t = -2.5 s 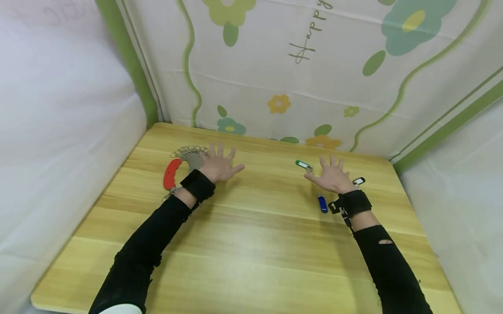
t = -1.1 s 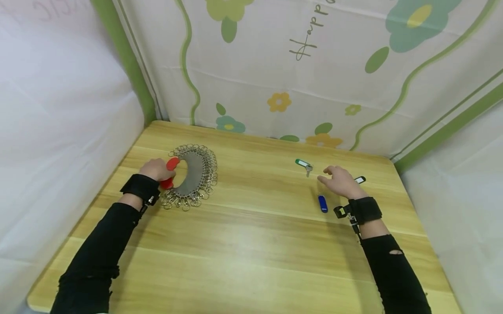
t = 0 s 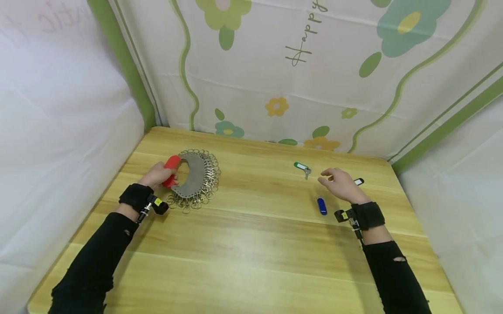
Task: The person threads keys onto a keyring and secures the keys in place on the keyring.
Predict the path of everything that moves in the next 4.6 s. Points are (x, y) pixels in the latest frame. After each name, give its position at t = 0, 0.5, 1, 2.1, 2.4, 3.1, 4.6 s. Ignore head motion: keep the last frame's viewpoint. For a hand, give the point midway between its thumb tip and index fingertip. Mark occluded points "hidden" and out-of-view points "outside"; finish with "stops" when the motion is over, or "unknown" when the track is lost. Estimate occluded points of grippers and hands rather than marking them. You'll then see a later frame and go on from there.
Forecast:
metal keyring disc with red handle: (192, 177) (197, 181) (201, 176) (234, 169) (232, 171) (235, 181) (225, 179)
left hand: (172, 169) (179, 179) (188, 171) (222, 159) (221, 163) (221, 173) (211, 158)

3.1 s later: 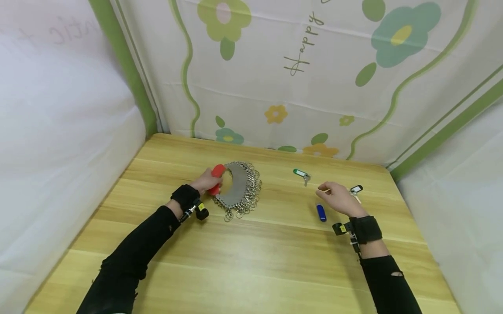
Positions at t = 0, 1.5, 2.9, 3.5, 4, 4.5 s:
metal keyring disc with red handle: (235, 188) (225, 185) stops
key with green tag: (302, 174) (302, 174) (299, 174) (292, 177) (286, 178) (279, 183)
left hand: (221, 179) (212, 165) (251, 187) (250, 189) (250, 185) (249, 182)
right hand: (318, 191) (312, 183) (304, 180) (301, 179) (291, 176) (281, 178)

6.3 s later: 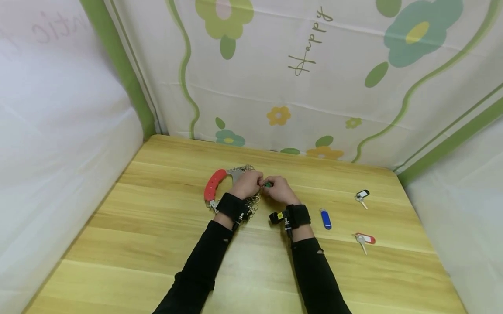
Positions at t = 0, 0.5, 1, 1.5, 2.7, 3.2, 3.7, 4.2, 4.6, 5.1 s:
key with green tag: (268, 184) (268, 185) (267, 184) (268, 184) (266, 184) (266, 184) (266, 185) (266, 185) (265, 190) (263, 196)

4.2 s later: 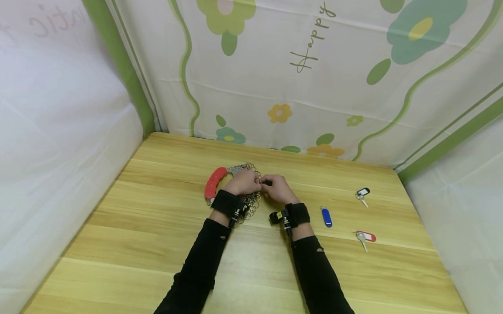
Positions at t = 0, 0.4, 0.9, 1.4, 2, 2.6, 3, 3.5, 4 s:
key with green tag: (266, 183) (266, 188) (264, 194) (261, 194) (258, 194) (258, 193) (261, 192) stops

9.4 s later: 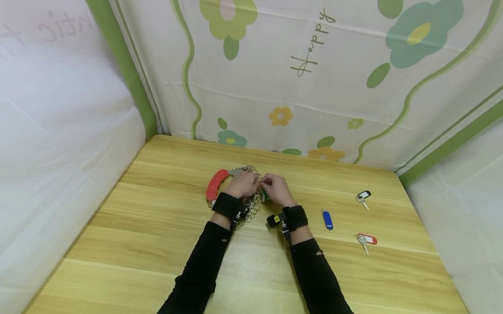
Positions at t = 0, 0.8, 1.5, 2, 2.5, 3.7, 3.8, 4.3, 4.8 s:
key with green tag: (265, 195) (265, 195) (266, 194) (266, 195) (264, 197) hidden hidden (273, 185) (273, 185)
left hand: (255, 186) (257, 187) (258, 187) (257, 187) (256, 188) (240, 189) (241, 189) (252, 195) (255, 196)
right hand: (260, 185) (260, 185) (261, 183) (261, 184) (258, 187) (266, 182) (266, 181) (288, 185) (348, 188)

